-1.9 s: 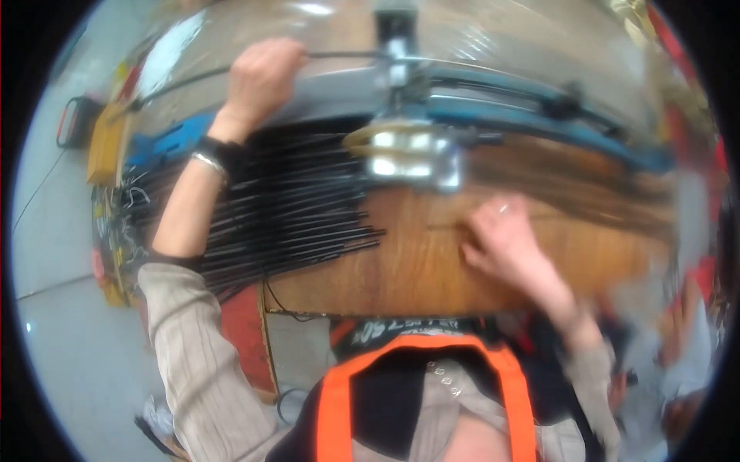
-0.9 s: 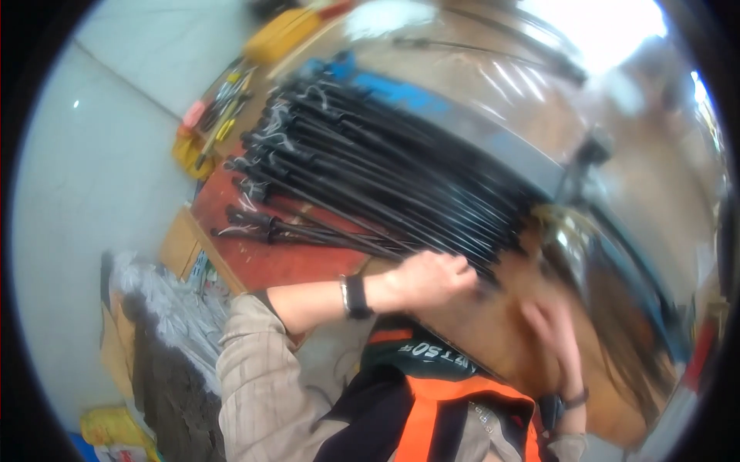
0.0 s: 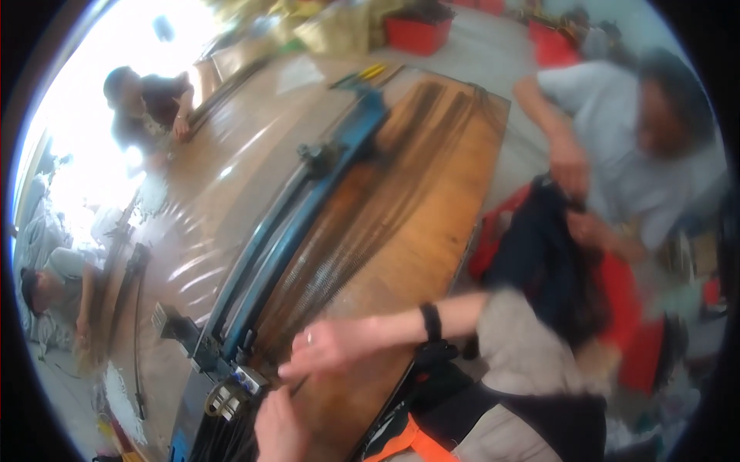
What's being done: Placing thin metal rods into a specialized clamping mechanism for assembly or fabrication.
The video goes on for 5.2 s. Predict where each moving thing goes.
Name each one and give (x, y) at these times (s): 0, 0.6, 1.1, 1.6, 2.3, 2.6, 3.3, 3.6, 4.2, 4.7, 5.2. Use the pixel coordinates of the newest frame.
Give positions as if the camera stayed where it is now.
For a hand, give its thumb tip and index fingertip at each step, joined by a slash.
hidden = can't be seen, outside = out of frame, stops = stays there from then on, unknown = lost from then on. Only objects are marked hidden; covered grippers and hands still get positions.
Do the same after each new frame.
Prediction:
black umbrella shaft: (268, 422) (217, 362) (196, 411) (223, 438) (236, 444) (176, 441) outside outside (195, 445) (198, 395) (199, 396)
long thin coil spring: (370, 260) (363, 193) (336, 242) (267, 289) (269, 307) (266, 265) (156, 291) (134, 292) (240, 281) hidden hidden
left hand: (289, 412)/(281, 391) (238, 328)/(241, 295) (212, 373)/(206, 350) (222, 416)/(210, 393) (234, 436)/(218, 402) (159, 444)/(136, 425) outside outside (184, 442)/(175, 431) (203, 361)/(201, 367) (198, 365)/(200, 371)
right hand: (307, 361)/(289, 367) (321, 243)/(308, 224) (313, 274)/(298, 263) (265, 326)/(261, 324) (272, 342)/(258, 340) (277, 268)/(263, 265) (185, 347)/(187, 342) (183, 365)/(178, 360) (276, 207)/(272, 211) (292, 191)/(294, 189) (285, 277)/(270, 272)

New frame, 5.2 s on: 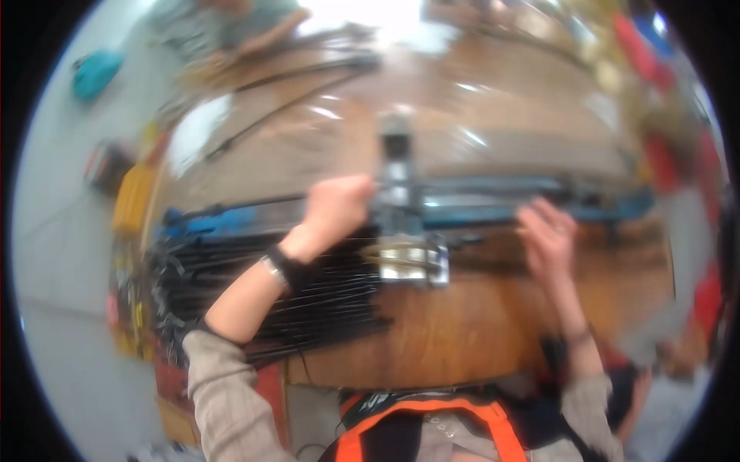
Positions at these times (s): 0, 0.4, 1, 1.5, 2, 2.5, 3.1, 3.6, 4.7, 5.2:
black umbrella shaft: (295, 199) (287, 199) (279, 163) (286, 109) (286, 109) (286, 109) (286, 109) (286, 109) hidden hidden
black umbrella shaft: hidden hidden hidden (284, 279) (276, 298) (306, 311) (288, 203) (338, 203) (216, 187) (222, 222)
long thin coil spring: hidden hidden hidden hidden hidden (556, 291) (566, 248) (573, 226) (490, 119) (371, 113)
left hand: (372, 189)/(363, 193) (368, 187)/(364, 190) (318, 168)/(322, 164) (308, 275)/(312, 268) (356, 300)/(366, 278) (386, 326)/(400, 304) (429, 235)/(461, 221) (435, 231)/(473, 212) (218, 198)/(216, 175) (222, 226)/(222, 207)
right hand: (527, 230)/(526, 214) (489, 247)/(491, 233) (463, 284)/(467, 270) (459, 277)/(444, 263) (461, 286)/(459, 280) (458, 314)/(449, 290) (523, 254)/(540, 226) (535, 222)/(542, 204) (428, 172)/(421, 165) (358, 183)/(359, 177)

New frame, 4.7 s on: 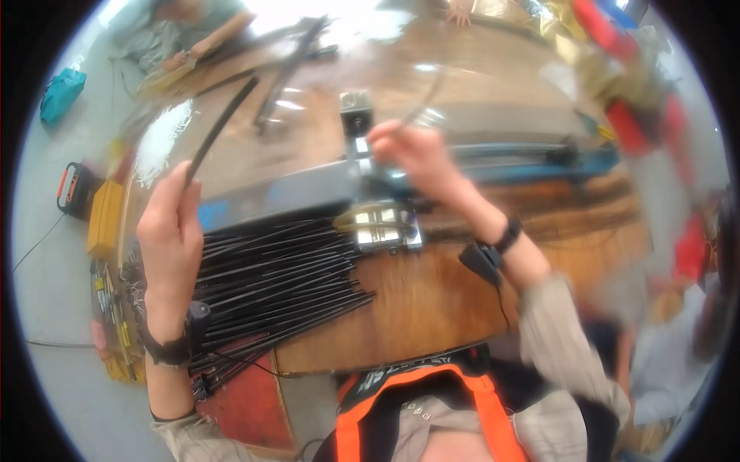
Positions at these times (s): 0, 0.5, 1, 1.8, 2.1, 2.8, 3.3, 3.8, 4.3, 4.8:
black umbrella shaft: (179, 191) (190, 226) (259, 194) (250, 199) (250, 197) (253, 163) (235, 97) stops
black umbrella shaft: hidden hidden hidden hidden hidden hidden (234, 263) (263, 278) (310, 295) (311, 306)
long thin coil spring: (437, 87) (323, 96) (443, 156) hidden hidden hidden hidden hidden hidden hidden
long thin coil spring: hidden hidden hidden hidden hidden hidden hidden (510, 242) (521, 251) (524, 243)
left hand: (184, 188)/(182, 166) (190, 220)/(188, 201) (295, 180)/(301, 172) (331, 170)/(321, 176) (321, 169)/(320, 172) (294, 161)/(291, 162) (284, 248)/(277, 239) (315, 278)/(323, 261) (367, 296)/(373, 278) (376, 299)/(369, 296)
right hand: (382, 143)/(375, 138) (317, 163)/(316, 158) (524, 147)/(523, 145) (488, 194)/(483, 176) (460, 219)/(456, 198) (427, 240)/(428, 222) (424, 258)/(426, 252) (421, 267)/(427, 255) (426, 286)/(420, 266) (437, 290)/(426, 265)

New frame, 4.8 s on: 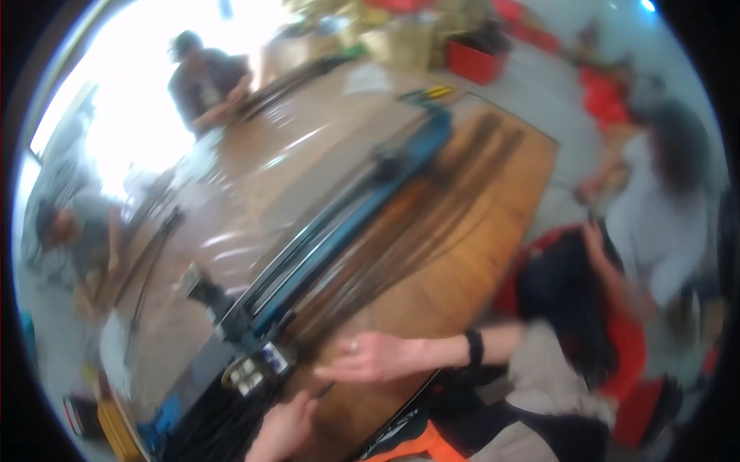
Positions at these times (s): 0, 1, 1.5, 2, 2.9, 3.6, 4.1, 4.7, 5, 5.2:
black umbrella shaft: (268, 437) (207, 348) (221, 336) (201, 369) (164, 433) (189, 367) (194, 366) (193, 366) (196, 368) (193, 358)
long thin coil spring: (405, 277) (414, 218) (405, 221) (366, 248) (181, 249) (302, 242) hidden hidden hidden hidden
left hand: (313, 405)/(307, 405) (248, 320)/(254, 292) (264, 317)/(280, 286) (232, 350)/(244, 322) (157, 429)/(146, 416) (212, 340)/(210, 336) (220, 326)/(218, 332) (214, 331)/(215, 334) (214, 334)/(216, 338) (217, 327)/(215, 329)
right hand: (355, 370)/(319, 365) (352, 268)/(338, 238) (345, 259)/(334, 236) (318, 293)/(305, 266) (207, 324)/(207, 318) (359, 180)/(360, 179) (359, 180)/(360, 178) (326, 295)/(309, 284) (315, 311)/(301, 302) (313, 316)/(302, 302)

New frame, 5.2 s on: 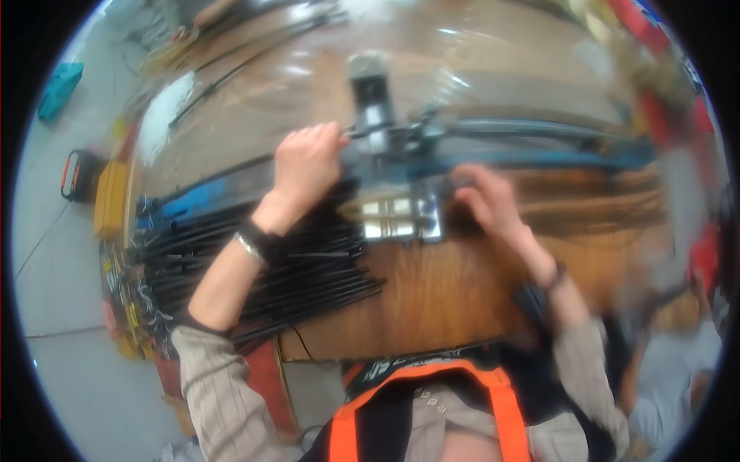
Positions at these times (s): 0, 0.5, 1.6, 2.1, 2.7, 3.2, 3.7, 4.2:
black umbrella shaft: (264, 159) (252, 88) stops
black umbrella shaft: hidden (250, 270) (341, 337) (387, 310) (327, 282) (306, 282) (140, 224) (170, 256)
long thin coil spring: hidden hidden (542, 256) (546, 219) (533, 215) (529, 225) (424, 75) (322, 73)
left hand: (340, 142)/(336, 143) (308, 251)/(304, 243) (396, 312)/(392, 305) (412, 298)/(439, 265) (357, 275)/(383, 246) (338, 269)/(365, 241) (143, 230)/(137, 190) (175, 258)/(168, 229)
right hand: (456, 204)/(457, 183) (454, 239)/(450, 229) (437, 279)/(433, 262) (502, 213)/(511, 180) (444, 225)/(453, 192) (446, 248)/(453, 215) (435, 145)/(431, 134) (333, 141)/(341, 136)

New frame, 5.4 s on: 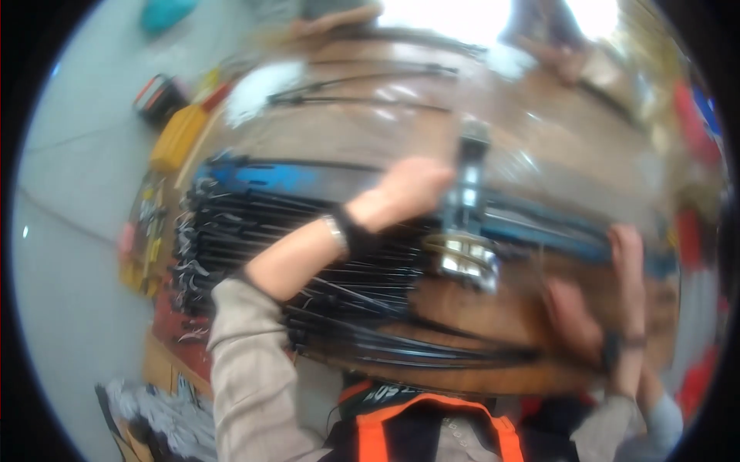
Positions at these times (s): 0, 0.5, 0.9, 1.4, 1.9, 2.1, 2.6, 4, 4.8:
black umbrella shaft: (347, 166) (346, 170) (347, 169) (345, 171) (352, 161) (336, 146) (366, 98) stops
black umbrella shaft: hidden hidden hidden hidden hidden hidden hidden (361, 296) (440, 293)
long thin coil spring: hidden hidden hidden (593, 322) (593, 322) (588, 324) (578, 319) (595, 331) (634, 335)
left hand: (435, 182)/(433, 180) (437, 190)/(435, 187) (443, 188)/(442, 185) (435, 181)/(427, 182) (430, 171)/(431, 169) (430, 165)/(437, 161) (373, 230)/(374, 227) (429, 315)/(431, 306) (470, 296)/(484, 290)
right hand: (615, 236)/(616, 233) (611, 233)/(612, 231) (590, 259)/(592, 245) (525, 279)/(527, 267) (521, 282)/(516, 276) (531, 333)/(528, 329) (494, 312)/(491, 308) (485, 319)/(485, 311) (518, 306)/(544, 284)

